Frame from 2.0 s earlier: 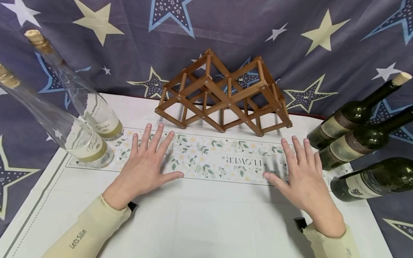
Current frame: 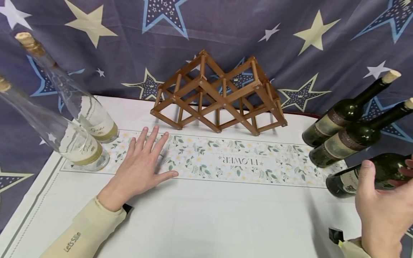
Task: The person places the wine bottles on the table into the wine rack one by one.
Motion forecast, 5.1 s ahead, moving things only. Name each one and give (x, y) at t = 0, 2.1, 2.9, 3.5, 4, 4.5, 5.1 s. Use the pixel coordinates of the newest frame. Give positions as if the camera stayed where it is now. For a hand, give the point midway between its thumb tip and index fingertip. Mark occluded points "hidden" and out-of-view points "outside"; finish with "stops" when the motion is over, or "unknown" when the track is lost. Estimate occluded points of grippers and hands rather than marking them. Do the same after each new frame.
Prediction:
green wine bottle with white and blue label: (370, 176) (368, 177) (359, 175) (339, 171) (319, 168) (302, 165) (273, 164)
right hand: (386, 158) (404, 154) (390, 157) (376, 146) (357, 142) (336, 143) (301, 145)

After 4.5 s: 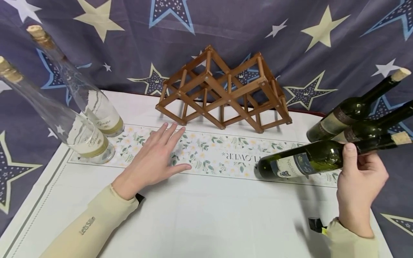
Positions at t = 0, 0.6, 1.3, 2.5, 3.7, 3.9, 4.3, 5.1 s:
green wine bottle with white and blue label: (306, 162) (277, 160) (250, 156) (231, 155) (221, 151) (220, 152) (220, 158) (221, 163)
right hand: (341, 141) (305, 143) (279, 142) (260, 146) (269, 141) (255, 148) (243, 158) (242, 166)

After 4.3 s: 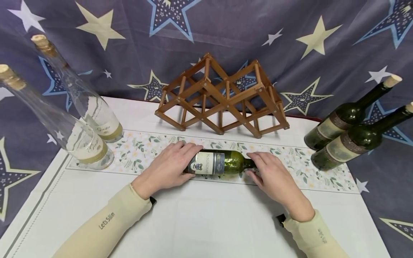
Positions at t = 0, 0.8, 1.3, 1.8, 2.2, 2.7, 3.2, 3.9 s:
green wine bottle with white and blue label: (219, 163) (220, 168) (223, 167) (228, 165) (235, 163) (245, 162) (259, 161) (274, 159)
left hand: (194, 160) (196, 163) (196, 162) (195, 158) (193, 154) (187, 154) (182, 153) (176, 152)
right hand: (241, 162) (240, 170) (242, 171) (248, 171) (254, 170) (263, 171) (275, 173) (289, 174)

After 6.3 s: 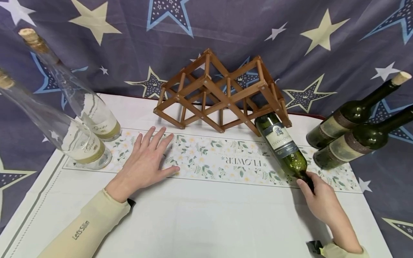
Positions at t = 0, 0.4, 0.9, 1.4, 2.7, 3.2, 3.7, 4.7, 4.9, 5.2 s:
green wine bottle with white and blue label: (285, 149) (280, 147) (275, 140) (272, 134) (267, 122) (267, 120) stops
right hand: (295, 174) (287, 173) (277, 169) (273, 163) (266, 148) (266, 146) (265, 142) (268, 140) (272, 140) (280, 140)

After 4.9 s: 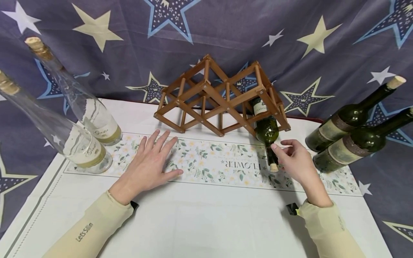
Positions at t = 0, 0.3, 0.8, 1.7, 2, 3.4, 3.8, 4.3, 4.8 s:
right hand: (271, 143) (279, 143) (298, 142) (356, 137) (366, 134) (374, 125) (374, 124) (380, 118) (385, 119)

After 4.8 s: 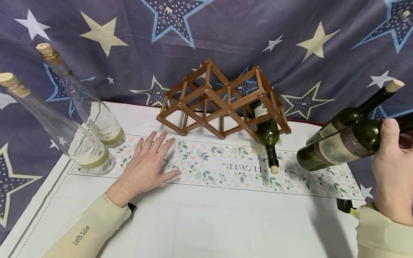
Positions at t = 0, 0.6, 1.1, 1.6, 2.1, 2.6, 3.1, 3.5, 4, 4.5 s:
green wine bottle with brown and cream label: (350, 143) (345, 140) (336, 139) (321, 139) (301, 142) (286, 142) (272, 144) (260, 145) (248, 147) (242, 149)
right hand: (384, 121) (383, 123) (374, 117) (352, 117) (327, 121) (309, 123) (292, 127) (281, 129) (269, 132) (261, 134)

